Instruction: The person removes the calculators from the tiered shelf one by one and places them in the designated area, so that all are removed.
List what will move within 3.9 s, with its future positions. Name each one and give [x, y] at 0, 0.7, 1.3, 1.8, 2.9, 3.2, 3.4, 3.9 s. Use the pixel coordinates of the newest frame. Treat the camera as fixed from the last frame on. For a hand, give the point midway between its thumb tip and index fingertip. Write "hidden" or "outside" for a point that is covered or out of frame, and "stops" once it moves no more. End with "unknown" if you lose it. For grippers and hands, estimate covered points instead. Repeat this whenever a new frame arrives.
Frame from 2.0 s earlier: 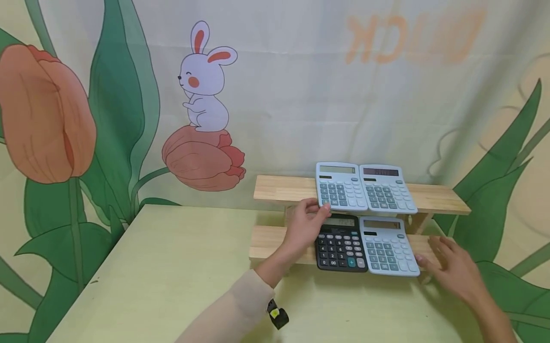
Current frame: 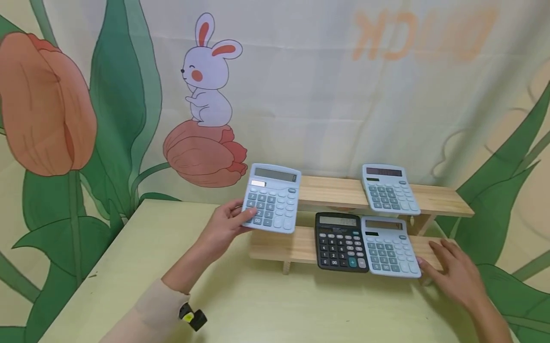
light blue calculator: [272, 198] [183, 211] [176, 223] stops
left hand: [257, 203] [177, 214] [168, 225] [166, 224] [234, 198] [292, 191] [322, 187] [365, 206]

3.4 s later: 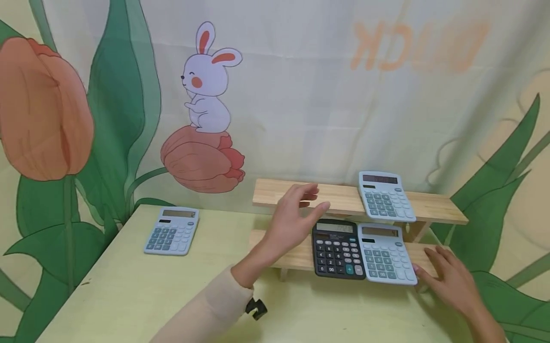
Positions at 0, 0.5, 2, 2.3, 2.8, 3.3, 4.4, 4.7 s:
light blue calculator with digits on display: [386, 196] [386, 196] [379, 207] [378, 207] [378, 212] [347, 226] [206, 192] [206, 207]
left hand: [319, 193] [361, 212] [356, 216] [359, 209] [356, 209] [324, 218] [199, 196] [199, 209]

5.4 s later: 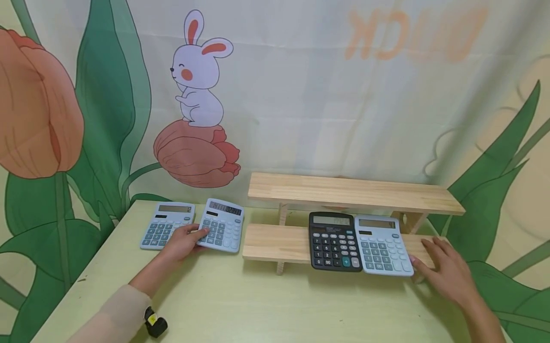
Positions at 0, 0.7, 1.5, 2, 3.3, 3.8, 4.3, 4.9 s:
black calculator: [334, 242] [334, 242] [334, 242] [334, 242] [333, 245] [329, 252] [329, 252] [309, 265]
left hand: [212, 223] [206, 224] [217, 214] [273, 238] [318, 262] [315, 269] [312, 251] [293, 255]

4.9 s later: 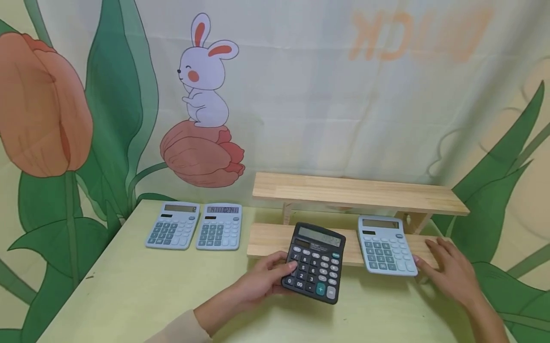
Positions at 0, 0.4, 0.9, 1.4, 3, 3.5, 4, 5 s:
black calculator: [314, 263] [260, 242] [200, 234] [168, 246] [158, 262] stops
left hand: [297, 254] [248, 235] [191, 230] [160, 243] [148, 251] [224, 232] [308, 233] [365, 262]

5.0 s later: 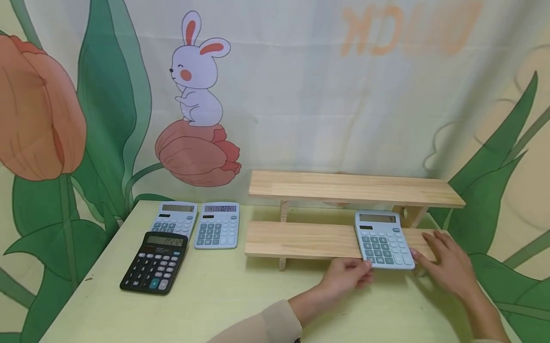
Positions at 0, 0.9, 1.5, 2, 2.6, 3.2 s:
light blue calculator: [383, 239] [371, 253] [371, 254] [373, 257] [305, 254] hidden
left hand: [363, 257] [348, 268] [356, 253] [357, 254] [294, 249] unknown

